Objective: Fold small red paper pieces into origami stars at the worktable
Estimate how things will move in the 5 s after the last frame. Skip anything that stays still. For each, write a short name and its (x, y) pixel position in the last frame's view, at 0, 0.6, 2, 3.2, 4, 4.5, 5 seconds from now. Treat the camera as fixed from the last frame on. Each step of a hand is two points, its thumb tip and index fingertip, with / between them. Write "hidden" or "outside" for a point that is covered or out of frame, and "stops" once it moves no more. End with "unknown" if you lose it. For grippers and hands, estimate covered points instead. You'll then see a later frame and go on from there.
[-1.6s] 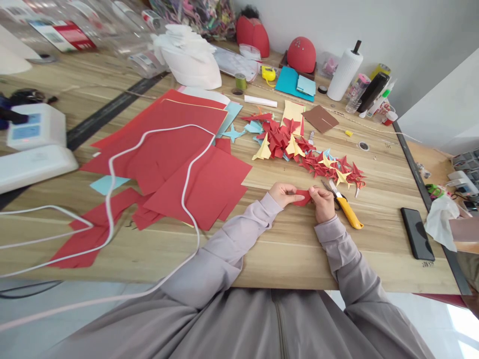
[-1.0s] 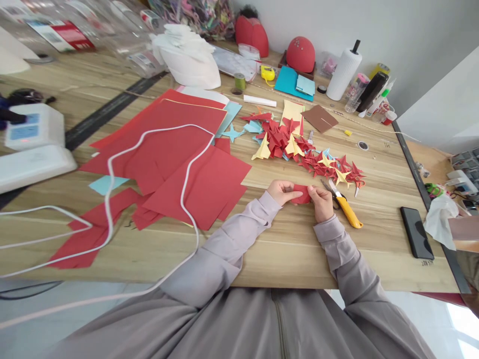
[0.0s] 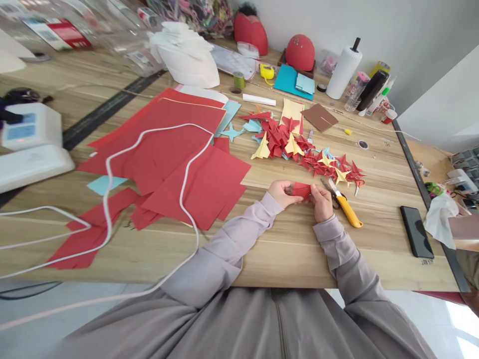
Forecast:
left hand: (306, 202)/(303, 191) (303, 188)/(302, 189) (296, 189)/(301, 179) (299, 190)/(299, 178) (299, 189)/(299, 179) (299, 188)/(299, 178) (300, 195)/(301, 178)
right hand: (310, 185)/(305, 194) (307, 187)/(304, 191) (306, 191)/(304, 180) (301, 196)/(303, 181) (301, 195)/(303, 183) (298, 198)/(303, 183) (302, 194)/(305, 182)

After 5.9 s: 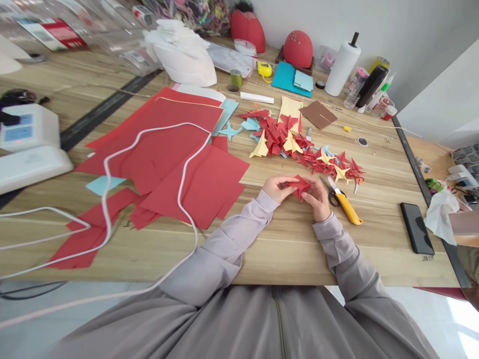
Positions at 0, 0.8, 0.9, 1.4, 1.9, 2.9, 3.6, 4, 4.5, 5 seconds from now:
small red origami paper: (300, 186) (298, 189) (297, 189) (298, 192) stops
left hand: (298, 188)/(300, 181) (296, 189)/(298, 180) (296, 188)/(298, 181) (298, 190)/(299, 187) (296, 189)/(299, 185) (294, 187)/(297, 183) (298, 188)/(297, 186) (300, 187)/(298, 188) (300, 188)/(302, 186) (294, 178)/(299, 184)
right hand: (301, 193)/(304, 180) (299, 191)/(304, 185) (299, 192)/(302, 185) (300, 192)/(302, 189) (299, 192)/(300, 190) stops

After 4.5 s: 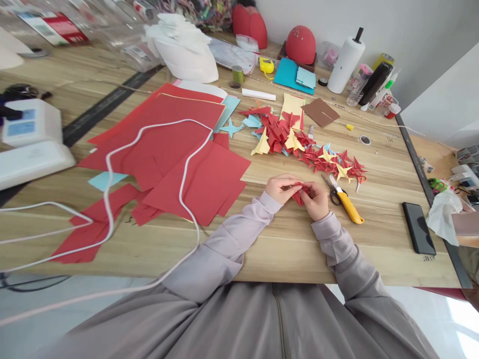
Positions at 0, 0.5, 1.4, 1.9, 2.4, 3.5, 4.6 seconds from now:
small red origami paper: (299, 194) (300, 191) (308, 187) (308, 190) (307, 191) (300, 196) (300, 197)
left hand: (302, 187)/(304, 185) (296, 176)/(301, 182) (304, 187)/(302, 186) (303, 187)/(301, 186) (302, 186)/(300, 186) (304, 189)/(302, 187) (304, 190)/(303, 184)

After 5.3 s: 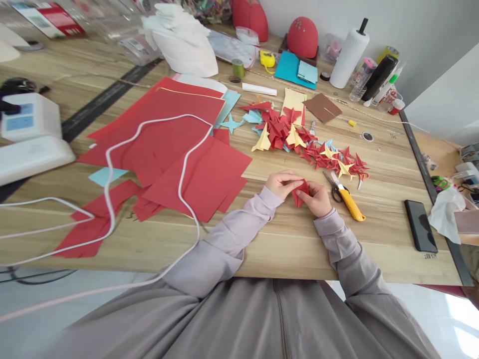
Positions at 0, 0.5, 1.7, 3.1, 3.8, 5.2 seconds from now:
small red origami paper: (300, 192) (300, 193) (301, 182) stops
left hand: (303, 183)/(305, 180) (304, 182)/(304, 183) (300, 178)/(298, 174) (301, 181)/(301, 178) (299, 177)/(300, 174) (298, 172)/(297, 175)
right hand: (295, 191)/(298, 192) (296, 193)/(297, 194) (309, 179)/(302, 183) (299, 188)/(300, 181) stops

